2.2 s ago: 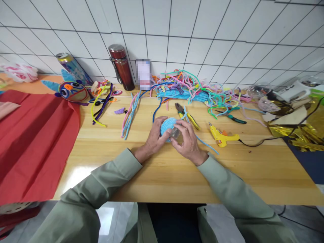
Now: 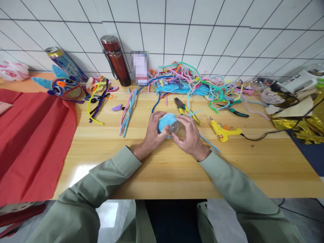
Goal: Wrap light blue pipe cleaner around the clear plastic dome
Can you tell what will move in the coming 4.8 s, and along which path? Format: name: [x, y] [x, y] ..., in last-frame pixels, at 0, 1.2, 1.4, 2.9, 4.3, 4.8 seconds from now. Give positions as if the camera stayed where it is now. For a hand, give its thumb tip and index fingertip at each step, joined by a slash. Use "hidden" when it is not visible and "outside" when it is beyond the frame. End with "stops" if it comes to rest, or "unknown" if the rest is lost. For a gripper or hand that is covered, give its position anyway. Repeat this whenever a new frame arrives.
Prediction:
right hand: [171, 132]/[175, 118] [169, 135]/[168, 122] [169, 134]/[168, 122] [169, 135]/[169, 121] [170, 133]/[169, 120] [170, 134]/[171, 119]

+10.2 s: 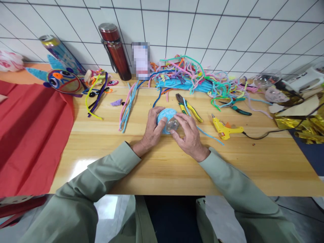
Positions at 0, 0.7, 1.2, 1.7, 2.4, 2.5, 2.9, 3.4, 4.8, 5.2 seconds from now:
clear plastic dome wrapped in light blue pipe cleaner: [168, 121] [168, 121] [169, 121] [172, 120] [171, 121] [171, 121] [171, 122] [167, 125] [165, 127] [164, 127]
left hand: [165, 118]/[165, 111] [166, 116]/[164, 111] [161, 118]/[167, 109] [173, 125]/[172, 110] [173, 128]/[170, 110] [173, 128]/[170, 110] [171, 128]/[170, 109] [169, 134]/[168, 116] [166, 139]/[170, 127] [165, 138]/[169, 124]
right hand: [172, 129]/[172, 114] [172, 130]/[172, 115] [174, 129]/[174, 114] [177, 128]/[176, 115] [176, 128]/[175, 116] [176, 128]/[175, 115] [175, 128]/[174, 115] [175, 131]/[170, 120] [174, 130]/[171, 123] [174, 131]/[169, 120]

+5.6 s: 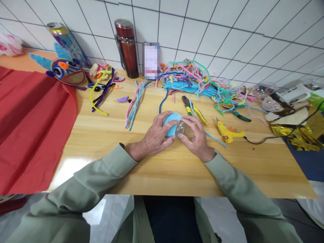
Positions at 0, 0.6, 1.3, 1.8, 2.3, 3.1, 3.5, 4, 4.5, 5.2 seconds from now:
left hand: [175, 137]/[179, 122] [174, 138]/[178, 123] [174, 138]/[176, 123] [174, 138]/[177, 124] [174, 138]/[178, 124] [175, 139]/[180, 126] [173, 139]/[177, 128] [173, 139]/[175, 126] [174, 138]/[174, 124] [172, 133]/[172, 122]
right hand: [178, 133]/[179, 119] [177, 133]/[181, 119] [176, 133]/[180, 119] [177, 134]/[177, 120] [176, 133]/[177, 120] [176, 133]/[177, 120] [175, 135]/[176, 120] [175, 134]/[177, 120] [175, 134]/[175, 120] [170, 140]/[175, 118]

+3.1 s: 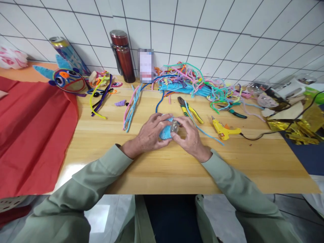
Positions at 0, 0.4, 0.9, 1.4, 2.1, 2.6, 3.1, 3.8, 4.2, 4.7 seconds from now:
left hand: [171, 138]/[174, 125] [169, 138]/[172, 127] [169, 139]/[170, 126] [170, 137]/[168, 123] [167, 132]/[166, 122] [171, 136]/[169, 121] [171, 138]/[173, 118] [172, 138]/[171, 119] [170, 137]/[172, 120] [168, 137]/[173, 121]
right hand: [171, 132]/[171, 120] [170, 134]/[171, 120] [170, 133]/[172, 119] [170, 133]/[169, 119] [166, 139]/[169, 118] [174, 140]/[172, 117] [170, 142]/[172, 117] [172, 142]/[171, 118] [171, 141]/[172, 117] [169, 141]/[176, 117]

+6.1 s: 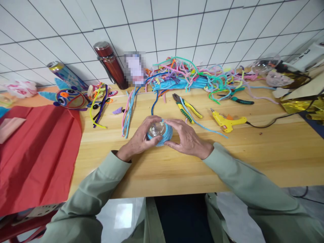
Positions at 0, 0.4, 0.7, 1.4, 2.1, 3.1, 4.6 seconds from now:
left hand: [162, 137]/[162, 121] [165, 140]/[164, 121] [165, 141]/[164, 121] [164, 140]/[165, 120] [163, 140]/[167, 122] [165, 140]/[167, 122] [168, 148]/[169, 122]
right hand: [163, 143]/[163, 122] [165, 141]/[161, 122] [166, 141]/[161, 123] [166, 141]/[161, 121] [166, 136]/[163, 123] [167, 137]/[162, 119] [167, 143]/[166, 116]

